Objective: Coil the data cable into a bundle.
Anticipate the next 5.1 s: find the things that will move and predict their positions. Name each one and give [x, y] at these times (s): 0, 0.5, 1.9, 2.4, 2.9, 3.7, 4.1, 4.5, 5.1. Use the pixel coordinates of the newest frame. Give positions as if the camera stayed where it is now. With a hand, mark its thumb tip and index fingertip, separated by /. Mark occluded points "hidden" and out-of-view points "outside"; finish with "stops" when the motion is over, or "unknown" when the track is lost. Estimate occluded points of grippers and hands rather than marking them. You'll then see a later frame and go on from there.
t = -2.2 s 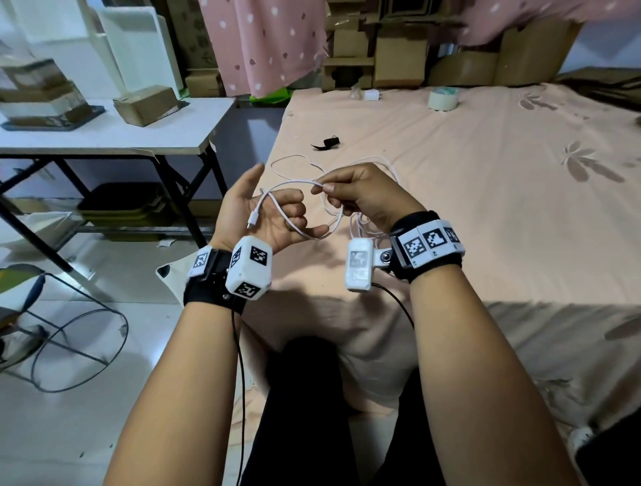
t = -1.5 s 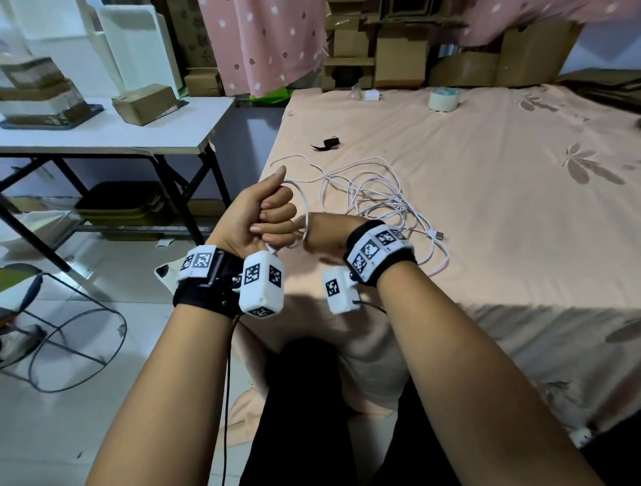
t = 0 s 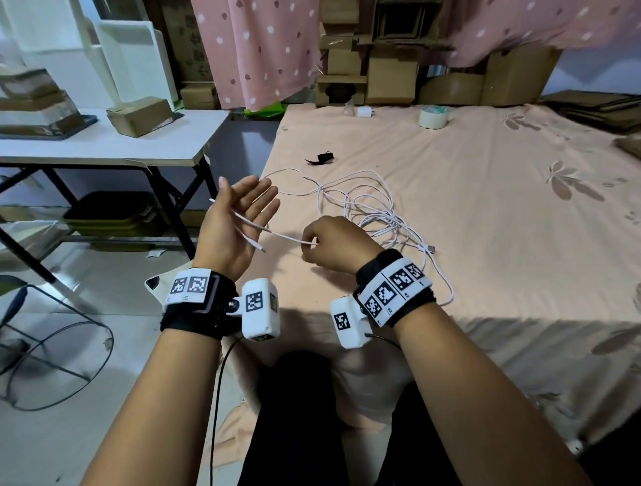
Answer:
white data cable: [275, 233] [283, 253] [319, 225] [311, 229] [316, 221] [321, 225] [323, 223] [321, 225] [331, 253]
left hand: [224, 181]/[258, 183] [157, 182]/[190, 176] [307, 211]/[285, 224] [286, 206]/[282, 223] [280, 198]/[274, 213] [276, 201]/[276, 206] [267, 196]/[259, 215] [292, 204]/[276, 212] [324, 226]/[340, 155]
right hand: [308, 252]/[307, 256] [367, 235]/[368, 242] [319, 237]/[315, 233] [334, 222]/[330, 218] [344, 218]/[360, 228] [356, 213]/[348, 231] [358, 204]/[344, 224] [338, 210]/[346, 236] [332, 222]/[350, 234]

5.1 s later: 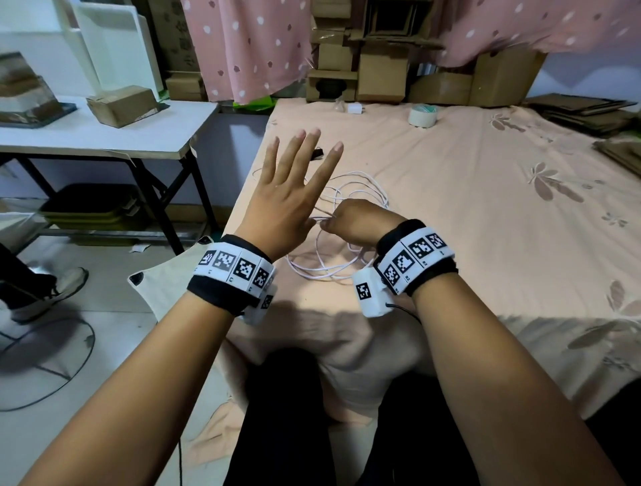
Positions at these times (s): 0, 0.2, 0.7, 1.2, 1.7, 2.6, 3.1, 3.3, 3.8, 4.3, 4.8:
white data cable: [320, 251] [320, 257] [313, 214] [309, 216] [302, 213] [275, 194] [259, 189] [278, 188] [293, 202] [301, 196] [305, 210]
left hand: [314, 223]/[331, 152] [309, 227]/[331, 196] [294, 199]/[266, 200] [285, 203]/[265, 200] [274, 201]/[249, 201] [237, 187]/[227, 192] [222, 189]/[208, 199] [246, 188]/[230, 200] [266, 195]/[252, 217] [315, 198]/[315, 228] [327, 213]/[324, 249]
right hand: [322, 220]/[340, 231] [322, 221]/[329, 227] [330, 194]/[330, 193] [327, 210]/[334, 217] [330, 207]/[331, 213] [324, 253]/[319, 252] [361, 211]/[359, 223] [340, 197]/[342, 196] [337, 237]/[334, 244] [326, 242]/[311, 239] [317, 268]/[321, 258]

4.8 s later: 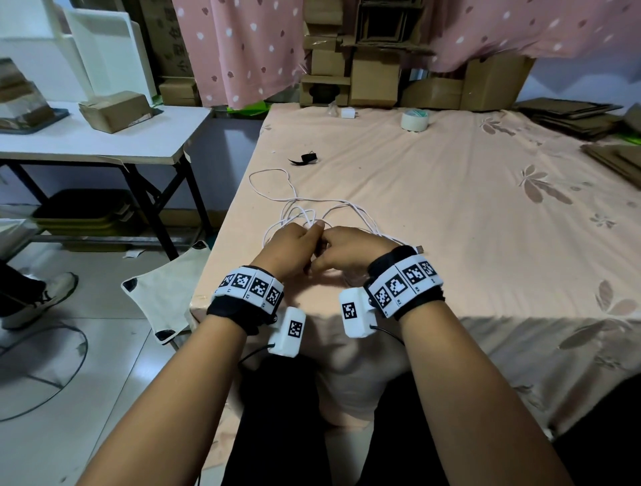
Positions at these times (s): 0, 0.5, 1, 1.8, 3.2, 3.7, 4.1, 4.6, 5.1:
white data cable: [298, 214] [272, 197] [268, 195] [285, 213] [304, 207] [286, 196] [264, 201] [309, 228] [310, 220]
left hand: [320, 218]/[317, 253] [247, 172]/[250, 199] [229, 175]/[234, 202] [265, 181]/[261, 225] [317, 207]/[311, 253] [301, 196]/[301, 231] [245, 173]/[236, 207] [292, 205]/[262, 233] [305, 218]/[285, 227]
right hand: [311, 272]/[315, 262] [374, 252]/[369, 210] [339, 231]/[335, 220] [326, 197]/[324, 208] [322, 225]/[325, 226] [337, 246]/[335, 241] [367, 232]/[362, 223] [339, 190]/[334, 184] [317, 230]/[324, 238]

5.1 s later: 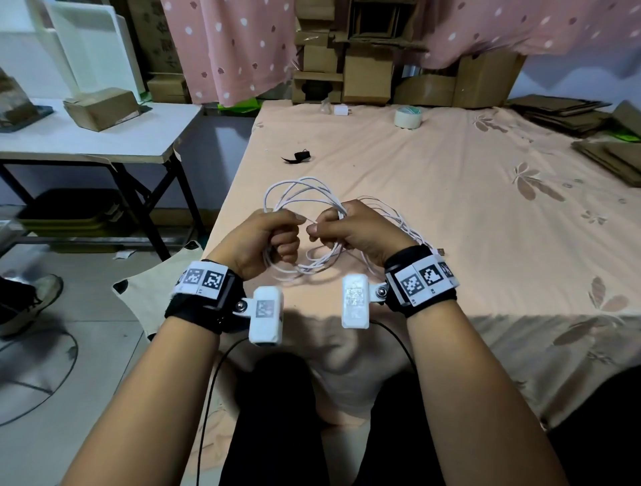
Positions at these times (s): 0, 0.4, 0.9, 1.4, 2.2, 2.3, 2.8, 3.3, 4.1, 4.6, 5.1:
white data cable: [304, 220] [313, 224] [316, 241] [299, 224] [285, 204] [284, 201] [308, 200] [292, 202] [314, 217] [315, 206] [317, 184]
left hand: [299, 218]/[279, 228] [301, 216]/[299, 199] [319, 242]/[311, 236] [292, 209]/[280, 216] [282, 200]/[274, 209] [281, 200]/[273, 208] [285, 195]/[277, 196] [277, 187]/[270, 190] [315, 197]/[314, 158] [321, 182]/[302, 190] [309, 154]/[298, 174]
right hand: [312, 231]/[319, 238] [321, 230]/[329, 238] [321, 233]/[320, 236] [305, 241]/[309, 242] [287, 209]/[289, 220] [287, 208]/[287, 218] [308, 173]/[305, 199] [303, 175]/[290, 216] [337, 183]/[320, 171] [342, 186]/[340, 175] [336, 181]/[333, 189]

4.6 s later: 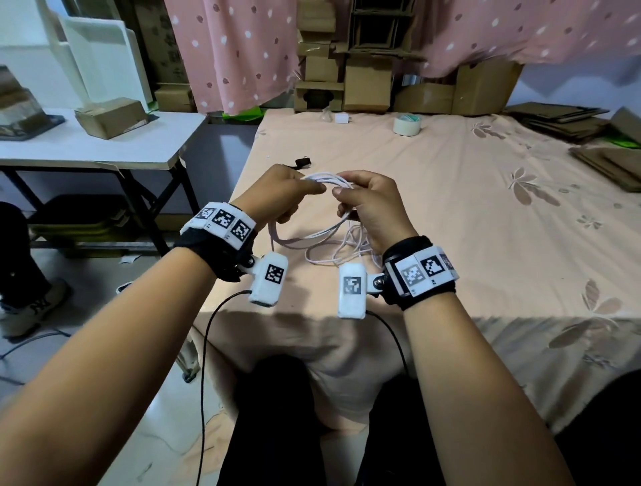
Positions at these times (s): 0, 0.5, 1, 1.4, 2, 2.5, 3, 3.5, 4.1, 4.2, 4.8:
white data cable: [312, 210] [313, 189] [308, 187] [320, 215] [315, 211] [308, 222] [297, 221] [298, 214] [303, 217] [315, 224] [301, 235]
left hand: [318, 187]/[299, 194] [306, 160]/[295, 179] [297, 169]/[283, 183] [325, 187]/[326, 178] [314, 189]/[303, 187] [303, 194]/[287, 199] [300, 178]/[265, 199] [281, 198]/[266, 198] [293, 197]/[281, 195] [298, 206]/[283, 186] [300, 195]/[277, 210]
right hand: [338, 191]/[336, 181] [333, 186]/[329, 194] [343, 185]/[344, 187] [332, 187]/[335, 188] [332, 194]/[330, 189] [331, 215]/[317, 216] [334, 220]/[327, 224] [336, 204]/[335, 215] [317, 208]/[319, 223] [322, 203]/[330, 224] [317, 235]/[319, 235]

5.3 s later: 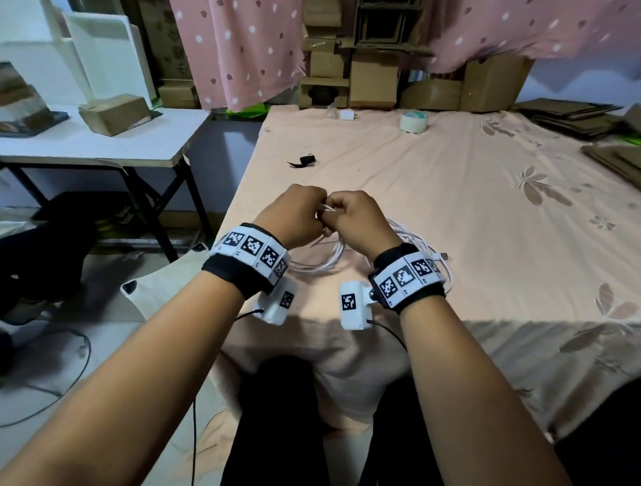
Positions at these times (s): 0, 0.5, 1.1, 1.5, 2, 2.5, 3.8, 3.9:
white data cable: [319, 251] [279, 206] [296, 210] [295, 204] [288, 196] [305, 208] [292, 220] [292, 222]
left hand: [319, 217]/[317, 216] [244, 178]/[238, 188] [282, 176]/[267, 189] [268, 174]/[256, 186] [268, 168]/[261, 183] [287, 189]/[257, 164] [284, 182]/[256, 208] [279, 188]/[257, 208]
right hand: [321, 214]/[322, 222] [362, 222]/[367, 234] [318, 228]/[312, 174] [359, 202]/[362, 213] [316, 193]/[309, 198] [326, 205]/[315, 206] [328, 235]/[328, 233] [314, 227]/[317, 218]

